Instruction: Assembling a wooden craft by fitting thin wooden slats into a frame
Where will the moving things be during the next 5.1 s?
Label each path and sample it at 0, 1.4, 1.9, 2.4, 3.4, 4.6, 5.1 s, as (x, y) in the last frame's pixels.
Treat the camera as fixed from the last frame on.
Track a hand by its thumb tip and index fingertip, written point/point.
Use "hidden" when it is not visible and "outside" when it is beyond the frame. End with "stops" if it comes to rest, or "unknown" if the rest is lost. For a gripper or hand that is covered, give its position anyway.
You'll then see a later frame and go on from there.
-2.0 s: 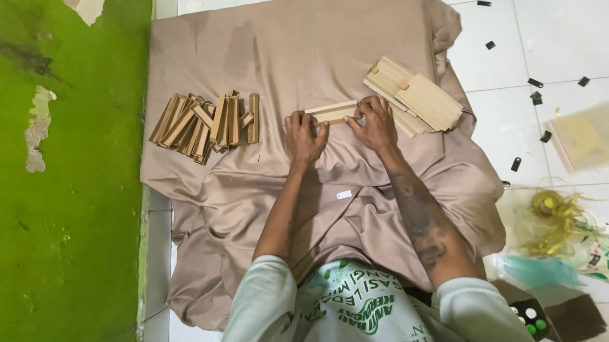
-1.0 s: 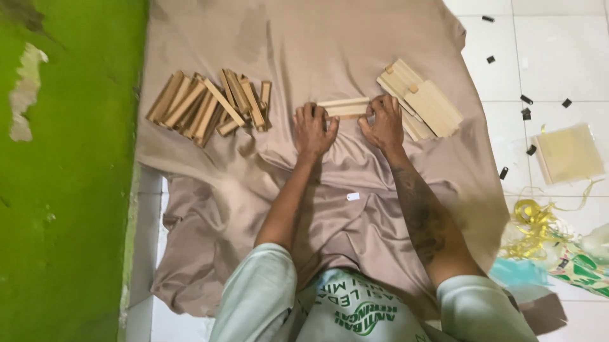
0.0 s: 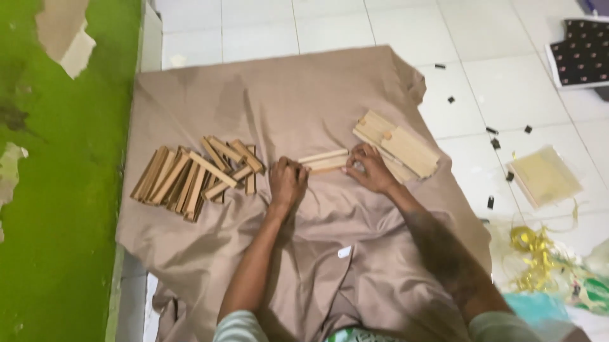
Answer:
tan cardboard folding piece: (324, 161) (322, 165) (321, 169) (324, 175) (326, 178) (322, 172) (327, 169)
left hand: (308, 169)/(302, 172) (305, 172)/(295, 175) (303, 176)/(304, 162) (313, 179)/(312, 176) (311, 182)/(308, 183) (304, 195)/(297, 183) (319, 173)/(320, 173)
right hand: (345, 169)/(350, 166) (341, 170)/(349, 169) (341, 169)/(334, 161) (338, 176)/(332, 166) (339, 175)/(335, 174) (352, 187)/(340, 176) (343, 174)/(344, 166)

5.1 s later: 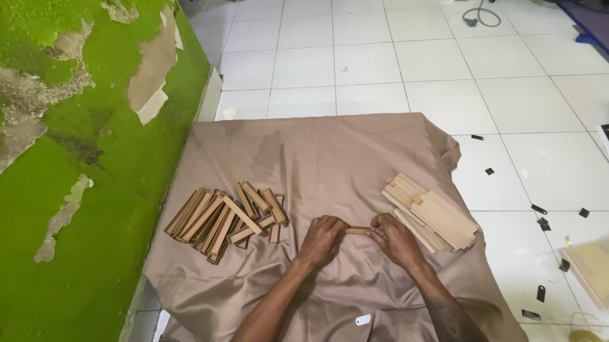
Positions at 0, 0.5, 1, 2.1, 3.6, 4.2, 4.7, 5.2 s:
left hand: (344, 233)/(345, 233) (346, 235)/(346, 234) (351, 237)/(350, 236) (352, 238)/(353, 231) (351, 241)/(349, 234) (354, 242)/(353, 232) (353, 242)/(367, 229) (353, 243)/(362, 230)
right hand: (369, 238)/(371, 229) (373, 241)/(372, 240) (367, 235)/(367, 233) (365, 235)/(367, 214) (367, 238)/(367, 234) (369, 234)/(366, 228) stops

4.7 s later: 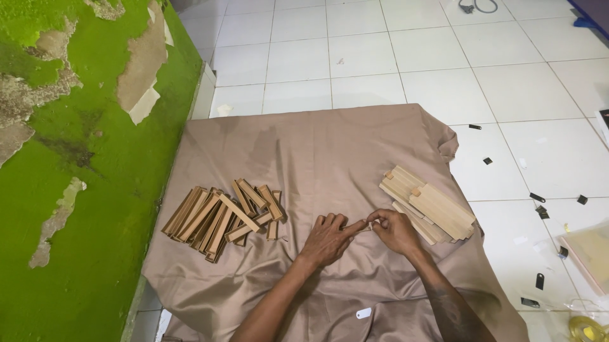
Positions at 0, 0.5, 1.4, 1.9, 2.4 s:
left hand: (352, 237)/(366, 223) (352, 237)/(361, 224) (356, 239)/(356, 232) (351, 240)/(350, 230) (335, 235)/(336, 232)
right hand: (375, 225)/(369, 220) (371, 228)/(364, 221) (368, 233)/(367, 219) stops

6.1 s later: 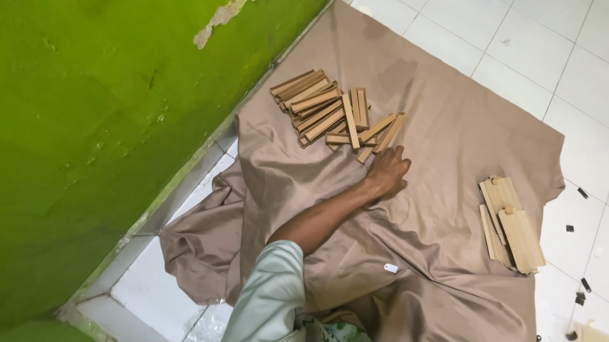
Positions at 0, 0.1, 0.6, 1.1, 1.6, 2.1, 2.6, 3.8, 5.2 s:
tan cardboard folding piece: (522, 241) (522, 241) (522, 241) (515, 249) (457, 189) (434, 183) stops
left hand: (403, 184)/(403, 168) (403, 184)/(403, 168) (409, 184)/(402, 172) (409, 188)/(409, 174) (424, 207)/(447, 184) (399, 184)/(404, 174) (412, 184)/(410, 179) (416, 186)/(412, 184) (414, 179)/(415, 154)

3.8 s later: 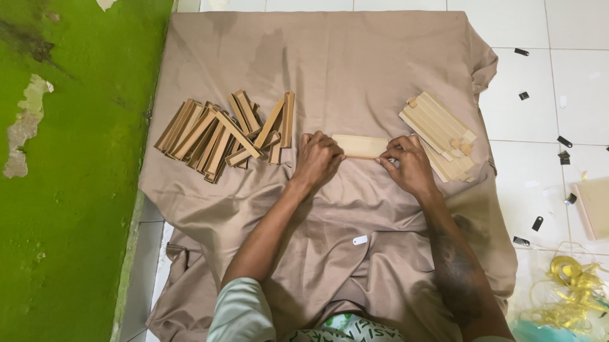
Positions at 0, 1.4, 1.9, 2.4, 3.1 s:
tan cardboard folding piece: (361, 146) (361, 146) (381, 140) (362, 151) (363, 145)
left hand: (344, 159)/(340, 158) (340, 152)/(326, 128) (357, 152)/(338, 149) (337, 155)/(345, 147) (344, 151)/(344, 152)
right hand: (380, 161)/(382, 159) (379, 155)/(388, 137) (370, 171)/(368, 166) (385, 156)/(382, 148) (378, 158)/(376, 151)

